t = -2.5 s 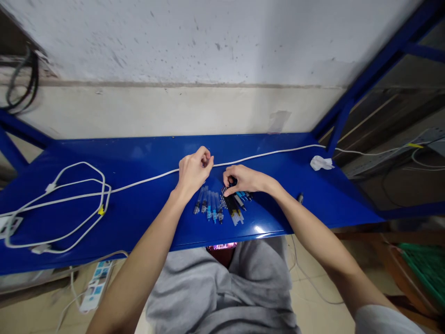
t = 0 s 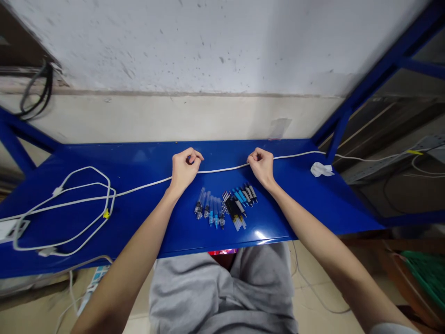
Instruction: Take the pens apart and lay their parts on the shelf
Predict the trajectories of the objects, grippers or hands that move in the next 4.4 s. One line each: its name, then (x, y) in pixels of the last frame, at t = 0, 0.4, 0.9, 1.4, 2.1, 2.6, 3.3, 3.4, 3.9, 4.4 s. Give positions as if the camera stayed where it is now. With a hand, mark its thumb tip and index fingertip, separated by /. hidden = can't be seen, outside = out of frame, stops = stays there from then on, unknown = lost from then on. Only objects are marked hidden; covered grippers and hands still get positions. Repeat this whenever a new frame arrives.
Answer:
left hand: (197, 161)/(192, 164) (194, 172)/(189, 174) (196, 171)/(187, 173) (199, 167)/(199, 167) (199, 157)/(202, 160) (205, 163)/(208, 168) (201, 159)/(203, 162) (202, 160)/(205, 162) (202, 163)/(207, 170) (194, 188)/(197, 189)
right hand: (252, 159)/(257, 162) (257, 165)/(265, 166) (258, 165)/(266, 162) (254, 161)/(256, 158) (246, 156)/(245, 161) (243, 159)/(241, 161) (245, 155)/(245, 162) (246, 156)/(246, 162) (245, 156)/(245, 162) (241, 165)/(237, 164)

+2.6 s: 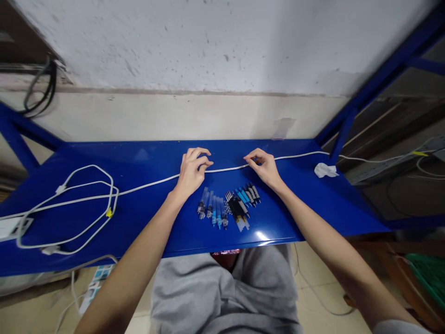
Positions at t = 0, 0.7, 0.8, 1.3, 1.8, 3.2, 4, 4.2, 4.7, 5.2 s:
clear pen barrel with black clicker: (203, 201) (203, 201) (203, 201) (203, 201) (203, 201) (212, 162) (214, 161) (212, 167) (221, 169) (224, 166)
left hand: (208, 162)/(211, 167) (205, 158)/(206, 161) (205, 159)/(208, 161) (205, 163)/(210, 170) (197, 188)/(200, 189) (216, 162)/(217, 146) (217, 163)/(219, 148) (215, 162)/(223, 151) (225, 170)/(230, 166) (225, 168)/(230, 165)
right hand: (247, 158)/(244, 160) (249, 155)/(248, 161) (249, 156)/(249, 162) (249, 156)/(248, 162) (244, 165)/(240, 164) (245, 233)/(226, 183) (246, 226)/(226, 182) (245, 210)/(231, 162) (225, 169)/(230, 143) (228, 167)/(234, 149)

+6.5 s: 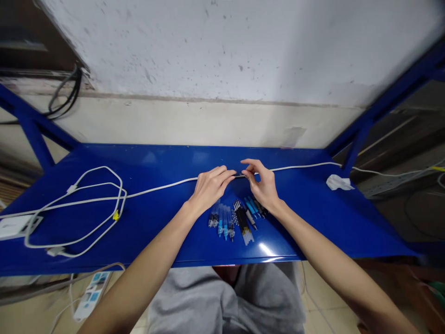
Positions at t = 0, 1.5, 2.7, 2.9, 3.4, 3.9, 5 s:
black ink refill: (238, 175) (229, 168) (237, 174) (236, 173) (240, 177) stops
left hand: (233, 176)/(236, 171) (227, 169)/(228, 171) (231, 175)/(237, 174) (231, 174)/(236, 174) (241, 183)/(240, 181) (241, 181)/(243, 180) (237, 179)/(240, 179)
right hand: (245, 170)/(242, 163) (230, 208)/(231, 204) (244, 173)/(246, 169) (245, 173)/(248, 168) (241, 176)/(245, 174) (254, 167)/(253, 170) (260, 154)/(250, 174)

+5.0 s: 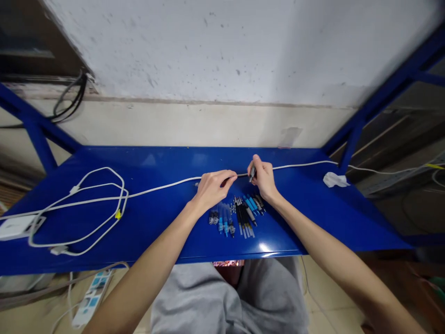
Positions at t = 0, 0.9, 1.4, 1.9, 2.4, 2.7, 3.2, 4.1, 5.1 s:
grey pen grip section: (252, 173) (246, 171) (247, 171) (246, 171) (247, 172) (248, 172) (249, 173) (245, 176) (243, 177)
clear pen barrel with black clicker: (216, 181) (219, 180) (220, 180) (220, 179) (216, 183) (224, 179) (232, 174) (231, 178) (230, 178)
left hand: (236, 177)/(239, 178) (237, 177)/(238, 178) (236, 175)/(237, 176) (235, 175)/(237, 175) (233, 184)/(244, 161) (240, 190)/(256, 166) (233, 173)/(235, 171) (239, 179)/(237, 179) (238, 177)/(235, 178)
right hand: (257, 153)/(249, 173) (253, 163)/(245, 169) (253, 163)/(245, 169) (252, 164)/(244, 169) (237, 181)/(232, 181) (240, 176)/(235, 177) (240, 175)/(239, 169) (244, 170)/(245, 183) (243, 172)/(246, 183)

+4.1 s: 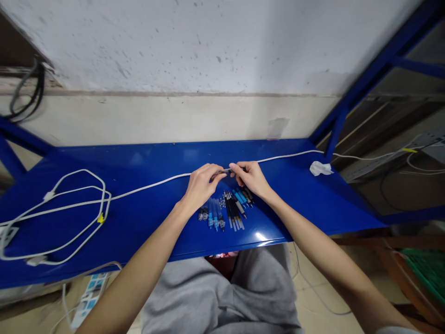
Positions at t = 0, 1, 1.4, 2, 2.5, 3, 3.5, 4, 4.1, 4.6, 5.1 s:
clear pen barrel with black clicker: (202, 213) (202, 213) (202, 213) (202, 213) (202, 213) (202, 213) (202, 213) (202, 213) (202, 210) (195, 204) (197, 190)
left hand: (226, 174)/(225, 174) (225, 171)/(223, 173) (221, 170)/(222, 171) (222, 180)/(225, 177) (222, 181)/(224, 179) (220, 180)/(221, 180) (202, 185)/(202, 183) (204, 190)/(206, 187) (204, 192)/(206, 190) (195, 197)/(198, 196) (214, 163)/(219, 156)
right hand: (230, 164)/(233, 177) (229, 166)/(233, 177) (229, 166)/(231, 174) (228, 179)/(228, 176) (227, 181)/(228, 178) (227, 180)/(229, 178) (229, 171)/(229, 170) (234, 167)/(230, 169) (234, 167)/(229, 170) (235, 167)/(229, 170) (234, 167)/(228, 164)

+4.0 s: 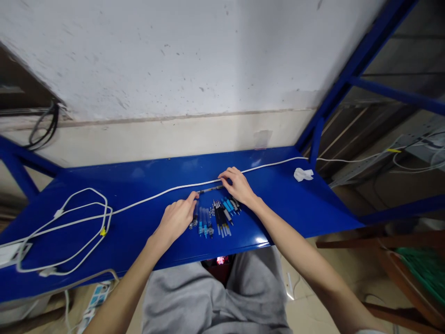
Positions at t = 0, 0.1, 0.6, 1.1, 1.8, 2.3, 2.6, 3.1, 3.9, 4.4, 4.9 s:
clear pen barrel with black clicker: (193, 220) (192, 220) (185, 215) (187, 202) (190, 181) (190, 183) (196, 183) (206, 184) (205, 182) hidden hidden
black ink refill: hidden hidden hidden hidden hidden (220, 214) (211, 174) (214, 169) (216, 169) (215, 179) (206, 176)
left hand: (195, 201)/(198, 198) (194, 203)/(198, 201) (187, 207)/(190, 207) (202, 177)/(207, 170) (198, 176)/(201, 170) (198, 176)/(202, 170) (197, 176)/(204, 171) (210, 184)/(215, 179) (211, 182)/(214, 180) (210, 182)/(212, 180) (204, 178)/(209, 176)
right hand: (222, 178)/(218, 180) (222, 178)/(218, 181) (222, 178)/(217, 181) (222, 178)/(216, 176) (227, 241)/(207, 198) (224, 236)/(208, 190) (209, 196)/(209, 155) (206, 182)/(211, 169) (219, 171)/(215, 164) (216, 176)/(211, 165) (211, 206)/(212, 202)

